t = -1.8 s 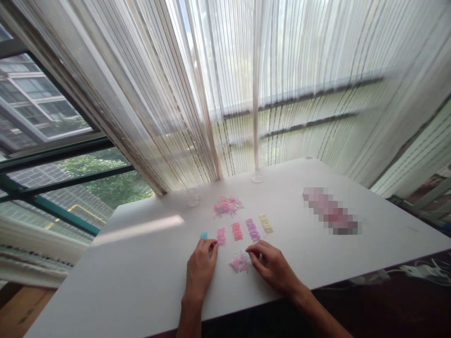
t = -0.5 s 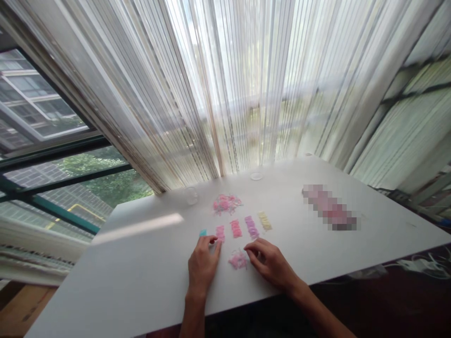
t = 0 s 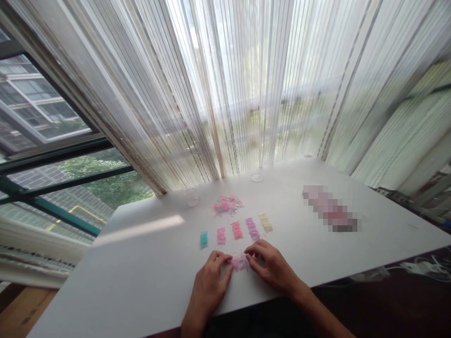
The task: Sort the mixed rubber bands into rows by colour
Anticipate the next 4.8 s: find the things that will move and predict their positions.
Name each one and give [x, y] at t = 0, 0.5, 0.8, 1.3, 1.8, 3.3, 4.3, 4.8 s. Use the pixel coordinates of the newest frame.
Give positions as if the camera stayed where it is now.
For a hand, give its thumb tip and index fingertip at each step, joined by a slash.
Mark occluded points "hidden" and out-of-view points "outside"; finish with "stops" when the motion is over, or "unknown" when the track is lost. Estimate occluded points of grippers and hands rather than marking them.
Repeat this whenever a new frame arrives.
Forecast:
yellow rubber band: hidden hidden hidden hidden hidden [245, 252] [266, 214] [266, 214]
left hand: [230, 265]/[233, 261] [236, 261]/[239, 260] [229, 253]/[233, 251] [229, 253]/[232, 257] [238, 252]/[241, 252] [239, 256]/[241, 253] [237, 254]/[240, 251] [235, 252]/[236, 249]
right hand: [249, 256]/[244, 257] [245, 261]/[240, 259] [246, 260]/[241, 256] [246, 257]/[240, 255] [247, 253]/[244, 249] [250, 252]/[249, 256] [270, 213]/[270, 216] [269, 213]/[267, 216]

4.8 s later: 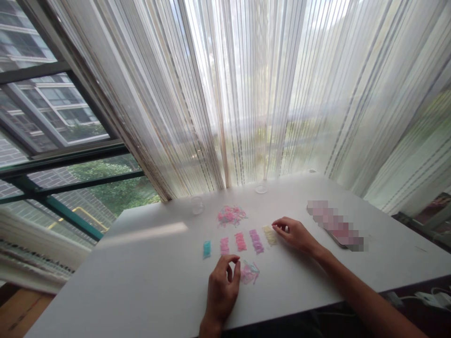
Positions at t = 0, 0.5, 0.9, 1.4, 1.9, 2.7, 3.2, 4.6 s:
right hand: [273, 226]/[271, 229] [255, 263]/[250, 263] [252, 265]/[247, 267] [252, 264]/[248, 267] [252, 265]/[248, 266] [252, 265]/[248, 266] [253, 263]/[248, 265] [250, 267]/[249, 269]

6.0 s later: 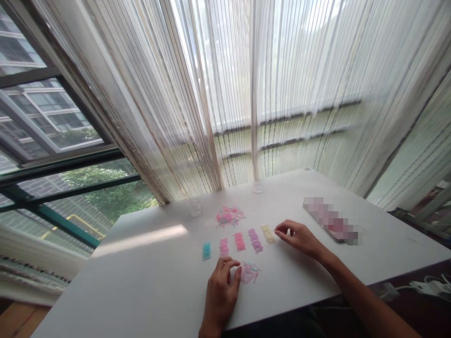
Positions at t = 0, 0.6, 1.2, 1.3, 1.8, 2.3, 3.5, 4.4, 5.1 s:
purple rubber band: hidden hidden hidden hidden [242, 261] [260, 247] [248, 262] [257, 247] [257, 249]
right hand: [276, 231]/[276, 235] [272, 227]/[271, 231] [249, 256]/[244, 258] [248, 258]/[241, 260] [248, 259]/[242, 265] [264, 246]/[262, 250] [251, 263]/[249, 265] [260, 249]/[256, 251] [252, 265]/[249, 268]

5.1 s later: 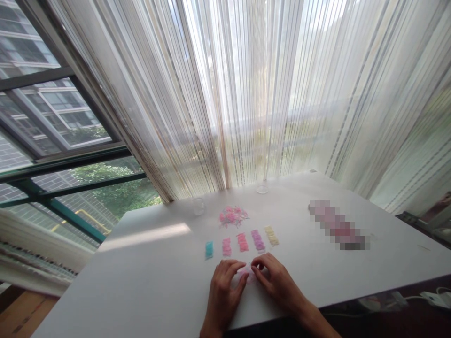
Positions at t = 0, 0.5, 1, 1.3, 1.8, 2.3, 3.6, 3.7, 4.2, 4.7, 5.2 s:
yellow rubber band: hidden hidden hidden hidden hidden hidden [255, 269] [255, 268] [254, 268] [254, 269] [276, 243]
right hand: [255, 266]/[252, 269] [255, 267]/[254, 271] [253, 270]/[250, 273] [254, 271]/[250, 274] [254, 273]/[252, 275] [256, 272]/[255, 276] [257, 270]/[257, 273] [257, 270]/[256, 272] [256, 270]/[256, 273] [257, 271]/[257, 274] [279, 240]/[280, 244]

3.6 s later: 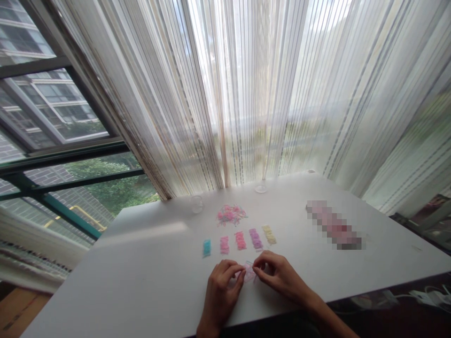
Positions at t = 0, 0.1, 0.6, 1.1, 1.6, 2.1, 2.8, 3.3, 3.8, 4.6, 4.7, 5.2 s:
yellow rubber band: [252, 268] [253, 267] [251, 267] [252, 268] [274, 242] [274, 244] [273, 245] hidden hidden hidden hidden hidden
left hand: [243, 272]/[246, 273] [243, 273]/[246, 273] [243, 273]/[247, 273] [243, 274]/[247, 273] [242, 272]/[246, 272] [243, 272]/[246, 272] [233, 273]/[239, 262] [238, 272]/[244, 270] [241, 271]/[243, 268] [242, 272]/[245, 271] stops
right hand: [255, 269]/[254, 272] [254, 268]/[254, 271] [254, 268]/[254, 271] [255, 269]/[254, 272] [277, 239]/[277, 244] [278, 244]/[277, 245] [278, 249]/[274, 250] [252, 272]/[249, 272] [250, 275]/[247, 270] [250, 270]/[248, 272] stops

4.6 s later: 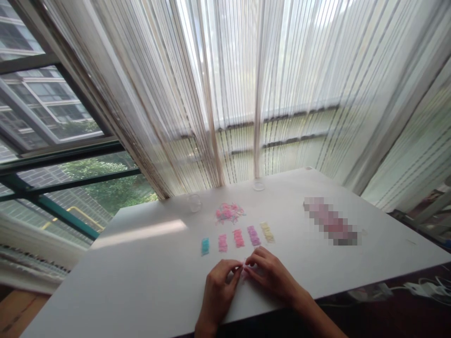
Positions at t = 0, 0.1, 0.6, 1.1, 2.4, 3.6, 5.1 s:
pink rubber band: hidden hidden hidden hidden hidden [240, 265] [224, 249]
left hand: [240, 269]/[243, 268] [240, 270]/[244, 268] [241, 271]/[246, 270] [242, 270]/[246, 268] [242, 270]/[245, 269] [237, 264]/[240, 265] [222, 251]/[222, 249]

